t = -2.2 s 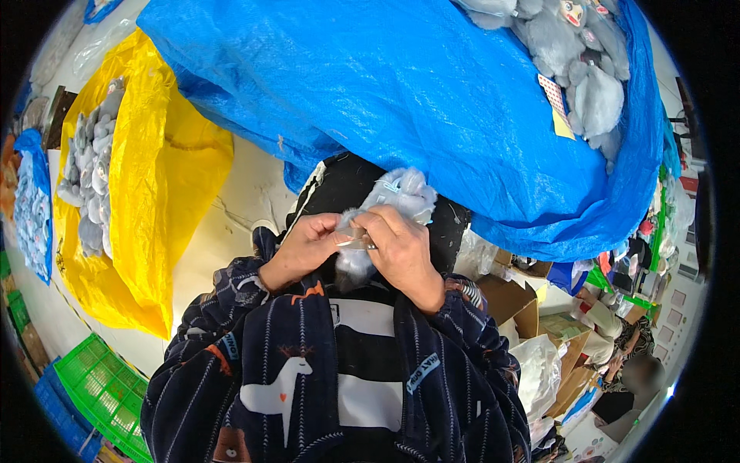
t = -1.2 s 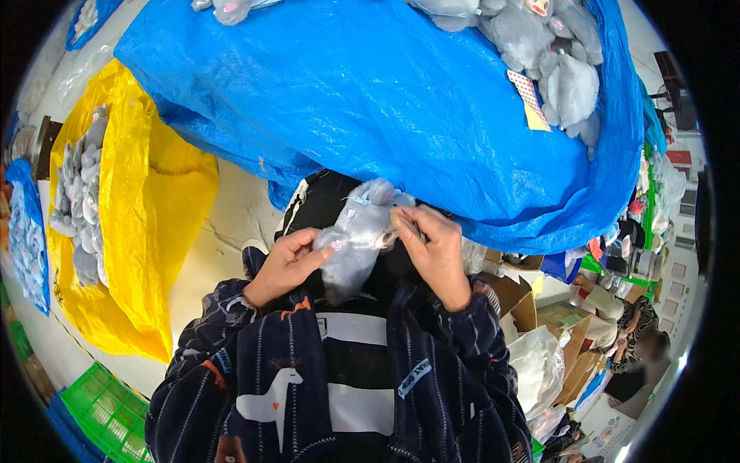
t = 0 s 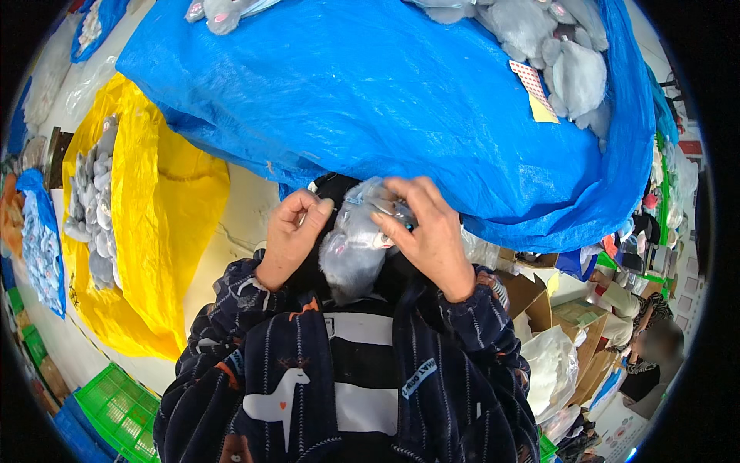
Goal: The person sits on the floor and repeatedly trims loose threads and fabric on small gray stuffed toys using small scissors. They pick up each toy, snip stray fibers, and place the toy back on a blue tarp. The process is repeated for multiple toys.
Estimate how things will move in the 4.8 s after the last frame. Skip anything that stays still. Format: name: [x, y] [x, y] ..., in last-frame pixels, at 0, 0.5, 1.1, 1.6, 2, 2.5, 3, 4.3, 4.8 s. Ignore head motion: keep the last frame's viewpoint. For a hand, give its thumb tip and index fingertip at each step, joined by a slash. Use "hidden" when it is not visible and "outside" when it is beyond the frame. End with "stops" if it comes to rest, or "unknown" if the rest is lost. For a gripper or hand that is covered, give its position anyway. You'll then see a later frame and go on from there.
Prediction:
gray plush toy: [360, 240] [357, 252] [394, 252] [381, 237] [372, 247] [380, 250] [387, 257] [393, 243] [403, 238]
small scissors (thread snips): [393, 214] [351, 212] [438, 205] [359, 263] [446, 212] [450, 227] [496, 227] [450, 240] [470, 245]
left hand: [330, 213]/[322, 209] [372, 239]/[366, 215] [373, 272]/[380, 256] [360, 265]/[357, 243] [337, 225]/[343, 194] [364, 221]/[366, 200] [421, 211]/[430, 195] [384, 243]/[391, 197] [389, 229]/[387, 181]
right hand: [382, 215]/[389, 184] [359, 217]/[362, 206] [425, 211]/[432, 207] [362, 261]/[367, 247] [433, 215]/[418, 211] [437, 215]/[439, 208] [476, 220]/[469, 224] [435, 236]/[440, 226] [445, 248]/[450, 262]

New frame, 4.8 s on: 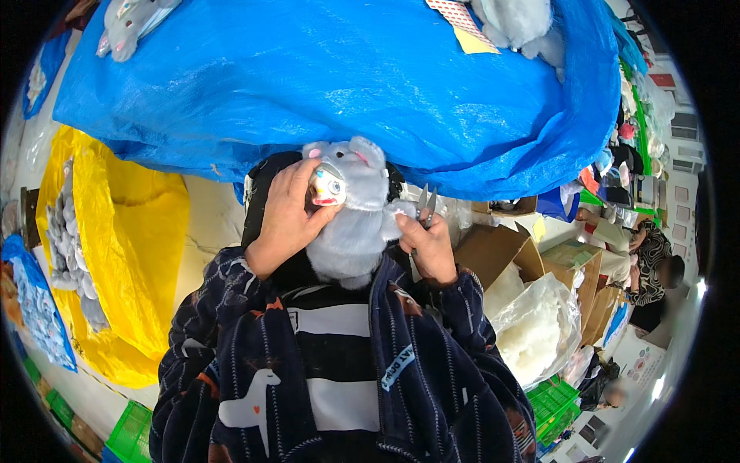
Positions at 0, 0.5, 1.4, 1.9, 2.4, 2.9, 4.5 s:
gray plush toy: [350, 213] [352, 201] [353, 205] [347, 210] [343, 202] [342, 185] [294, 200]
small scissors (thread snips): [427, 206] [419, 212] [377, 214] [420, 211] [430, 240] [402, 252] [360, 238]
left hand: [334, 206]/[319, 157] [358, 228]/[368, 212] [356, 208]/[351, 206] [295, 279]/[306, 280] [331, 245]/[339, 227] [333, 254]/[337, 226] [303, 247]/[302, 212]
right hand: [399, 215]/[409, 229] [395, 218]/[390, 209] [376, 227]/[382, 206] [395, 217]/[400, 205] [404, 243]/[399, 241] [377, 255]/[369, 263] [337, 252]/[339, 238]

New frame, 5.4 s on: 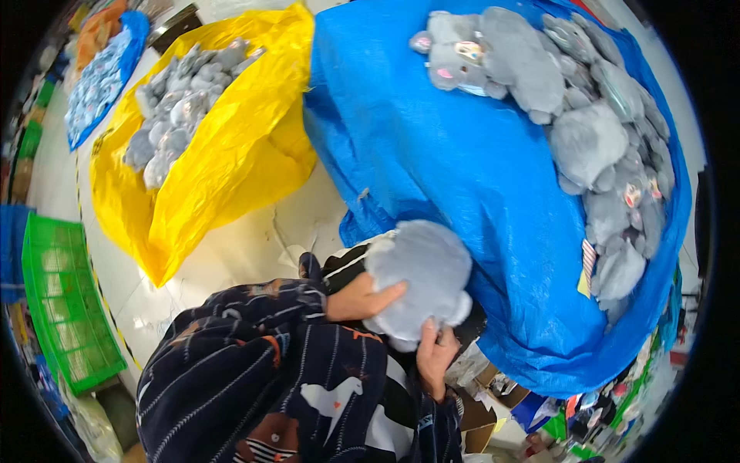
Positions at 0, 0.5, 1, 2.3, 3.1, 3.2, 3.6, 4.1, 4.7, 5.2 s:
gray plush toy: [619, 269] [619, 269] [638, 298] [447, 333] [423, 347] [422, 349] [428, 344] [429, 341] [446, 350] [423, 356]
small scissors (thread snips): [441, 335] hidden hidden [462, 342] [446, 359] [446, 365] [448, 356] [449, 382] [436, 373] [459, 349]
left hand: [399, 293]/[407, 279] [303, 170]/[315, 159] [400, 265]/[407, 258] [413, 327]/[431, 321] [391, 321]/[408, 322] [391, 322]/[408, 322] [397, 337]/[420, 320] [411, 355]/[439, 327] [413, 352]/[433, 345] [403, 351]/[418, 340]
right hand: [426, 322]/[427, 322] [573, 287]/[585, 282] [633, 331]/[640, 327] [457, 346]/[467, 331] [442, 360]/[452, 348] [442, 366]/[455, 354] [443, 355]/[453, 342] [438, 374]/[457, 356] [436, 371]/[446, 362] [446, 346]/[442, 346]

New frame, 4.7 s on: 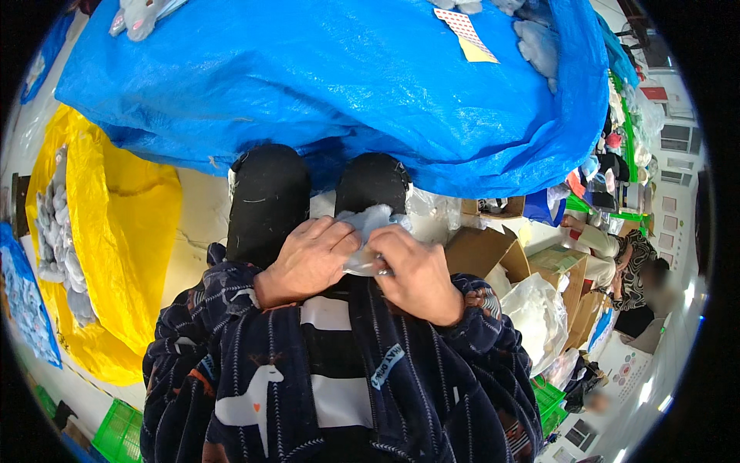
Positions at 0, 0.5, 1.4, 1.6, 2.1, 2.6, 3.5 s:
gray plush toy: [368, 237] [359, 256] [343, 239] [342, 239] [344, 236] [335, 220] [324, 215]
small scissors (thread snips): [377, 269] [400, 217] [398, 234] [389, 235] [397, 225] [408, 183] [369, 209]
left hand: [346, 259]/[356, 239] [334, 268]/[336, 248] [315, 250]/[319, 223] [317, 252]/[321, 223] [319, 248]/[318, 220] [306, 221]/[299, 185] [290, 176]/[310, 175]
right hand: [377, 266]/[377, 251] [384, 224]/[381, 227] [384, 235]/[384, 223] [377, 240]/[381, 230] [392, 234]/[389, 208] [402, 201]/[394, 184] [369, 222]/[373, 192]

